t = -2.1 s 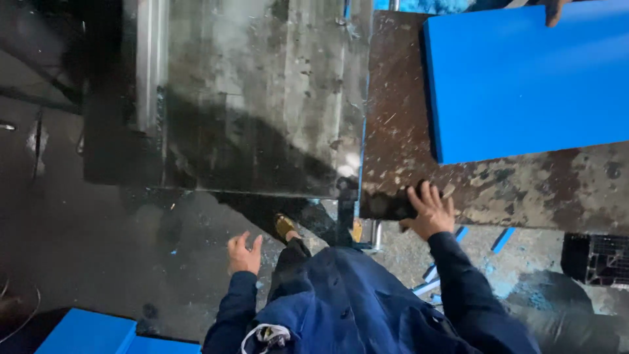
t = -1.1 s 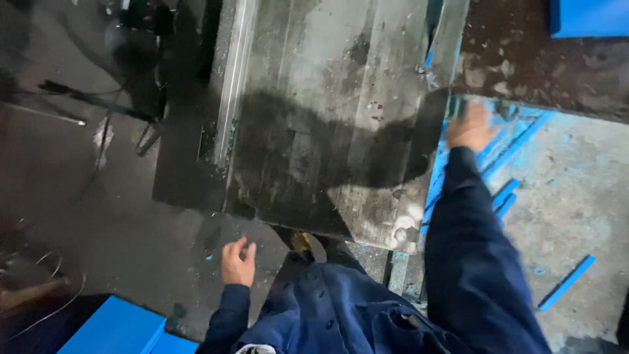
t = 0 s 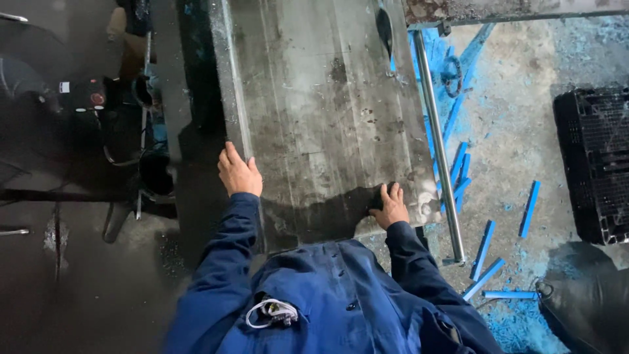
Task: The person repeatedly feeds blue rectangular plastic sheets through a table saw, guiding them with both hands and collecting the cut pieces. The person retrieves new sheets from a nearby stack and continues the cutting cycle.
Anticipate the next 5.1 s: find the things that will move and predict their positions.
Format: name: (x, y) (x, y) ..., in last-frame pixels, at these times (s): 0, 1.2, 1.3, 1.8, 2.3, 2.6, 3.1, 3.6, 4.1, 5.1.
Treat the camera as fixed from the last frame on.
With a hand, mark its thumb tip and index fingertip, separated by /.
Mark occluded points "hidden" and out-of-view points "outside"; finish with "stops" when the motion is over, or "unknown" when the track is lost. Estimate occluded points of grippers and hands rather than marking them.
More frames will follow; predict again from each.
right hand: (370, 212)/(384, 183) (371, 212)/(384, 183) (371, 212)/(384, 183) (378, 216)/(386, 186) (383, 218)/(386, 188) stops

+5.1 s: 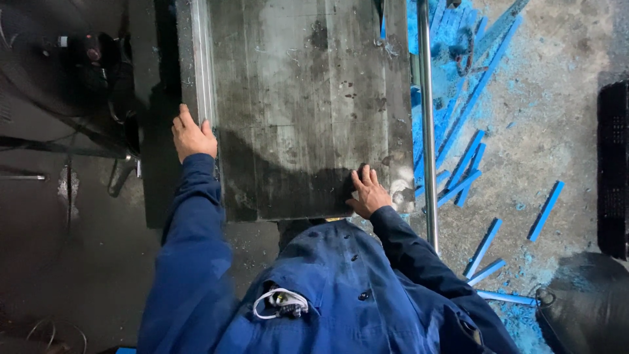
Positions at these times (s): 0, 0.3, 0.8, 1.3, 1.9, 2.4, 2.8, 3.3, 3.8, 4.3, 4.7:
right hand: (349, 204)/(354, 171) (349, 204)/(353, 172) (349, 203)/(354, 171) (350, 202)/(354, 171) (349, 202)/(354, 170) (346, 193)/(352, 165) (302, 84)/(313, 56) outside outside (285, 8)/outside (285, 18)/outside

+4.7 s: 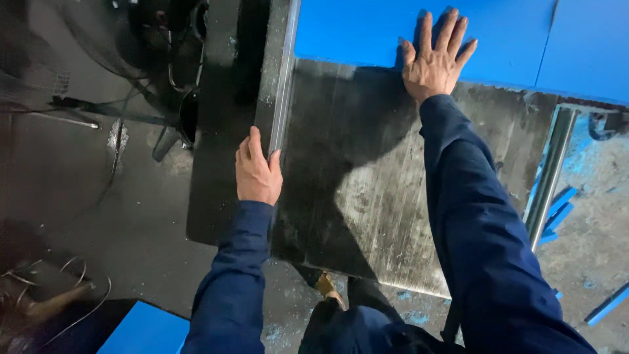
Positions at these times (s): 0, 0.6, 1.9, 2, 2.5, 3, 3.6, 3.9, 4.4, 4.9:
blue plastic sheet: (423, 34) (419, 62) (425, 89) (426, 94) (427, 89) (426, 118) (407, 224) (399, 243) outside outside
left hand: (276, 152)/(252, 127) (276, 152)/(252, 127) (278, 154)/(254, 129) (280, 154)/(256, 128) (371, 117)/(365, 86) (368, 147)/(361, 115) (339, 283)/(335, 255) (271, 272)/(255, 262) (262, 311)/(270, 295) (281, 306)/(289, 288)
right hand: (405, 42)/(429, 12) (399, 76)/(423, 46) (386, 134)/(414, 106) (385, 138)/(414, 110) (381, 152)/(412, 124) (374, 183)/(406, 156) (443, 296)/(477, 293) (465, 312)/(486, 313) outside outside

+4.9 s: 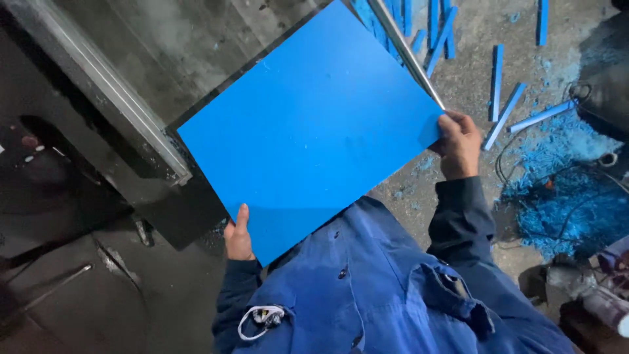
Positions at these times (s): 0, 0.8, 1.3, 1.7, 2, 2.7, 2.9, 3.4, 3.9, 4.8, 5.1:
blue plastic sheet: (310, 133) (365, 68) (295, 51) outside outside outside outside stops
left hand: (243, 210)/(246, 199) (261, 227)/(223, 194) (251, 169)/(231, 152) (296, 15)/outside outside (292, 10)/(286, 12) (203, 75)/(191, 76) (159, 126)/(124, 122) (150, 135)/(122, 123) (145, 133)/(114, 121) (145, 133)/(112, 121)
right hand: (443, 120)/(443, 116) outside (345, 90)/(320, 102) (418, 34)/(394, 48) outside outside outside (350, 111)/(366, 70) (348, 108)/(364, 73) (347, 105)/(367, 74) (351, 104)/(368, 74)

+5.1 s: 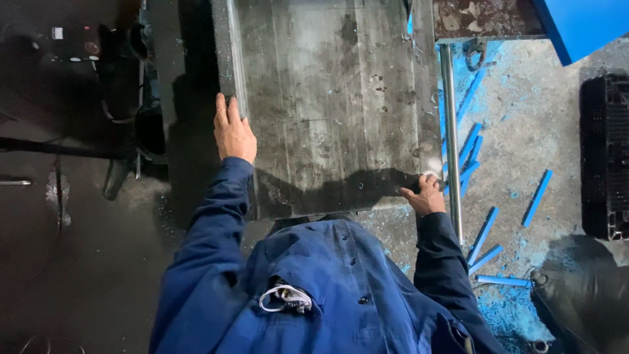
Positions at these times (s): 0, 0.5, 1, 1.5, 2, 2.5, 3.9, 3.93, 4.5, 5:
blue plastic sheet: outside outside outside outside outside (330, 12) (328, 25) (328, 26) (337, 76) (340, 114)
thin blue plastic strip: hidden hidden hidden hidden hidden (426, 12) (426, 12) (426, 12) (422, 79) (443, 111)
left hand: (246, 120)/(232, 98) (246, 121)/(232, 99) (247, 120)/(231, 98) (247, 120)/(232, 97) (251, 121)/(233, 98) (304, 66)/(288, 40) (319, 58)/(305, 34) (319, 59)/(305, 35) (328, 125)/(313, 102) (328, 161)/(315, 138)
right hand: (400, 191)/(423, 177) (402, 190)/(423, 174) (403, 190)/(422, 177) (403, 189)/(423, 174) (402, 190)/(424, 175) (401, 175)/(416, 166) (352, 80)/(363, 56) (352, 82)/(364, 58) (430, 79)/(447, 73) (471, 160)/(475, 169)

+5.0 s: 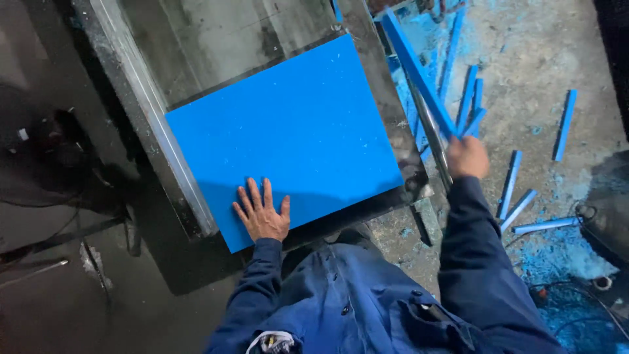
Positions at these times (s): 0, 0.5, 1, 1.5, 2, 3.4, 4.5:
blue plastic sheet: (285, 143) (282, 150) (291, 162) (334, 191) (417, 171) outside outside
thin blue plastic strip: (420, 75) (475, 175) stops
left hand: (287, 197)/(266, 178) (294, 216)/(269, 199) (263, 239)/(236, 241) (269, 254)/(259, 261) (283, 182)/(278, 187) outside outside
right hand: (452, 139)/(460, 146) (377, 162)/(405, 144) (388, 170)/(414, 162) (422, 223)/(418, 217) (485, 203)/(481, 196) outside (542, 54)/(561, 42)

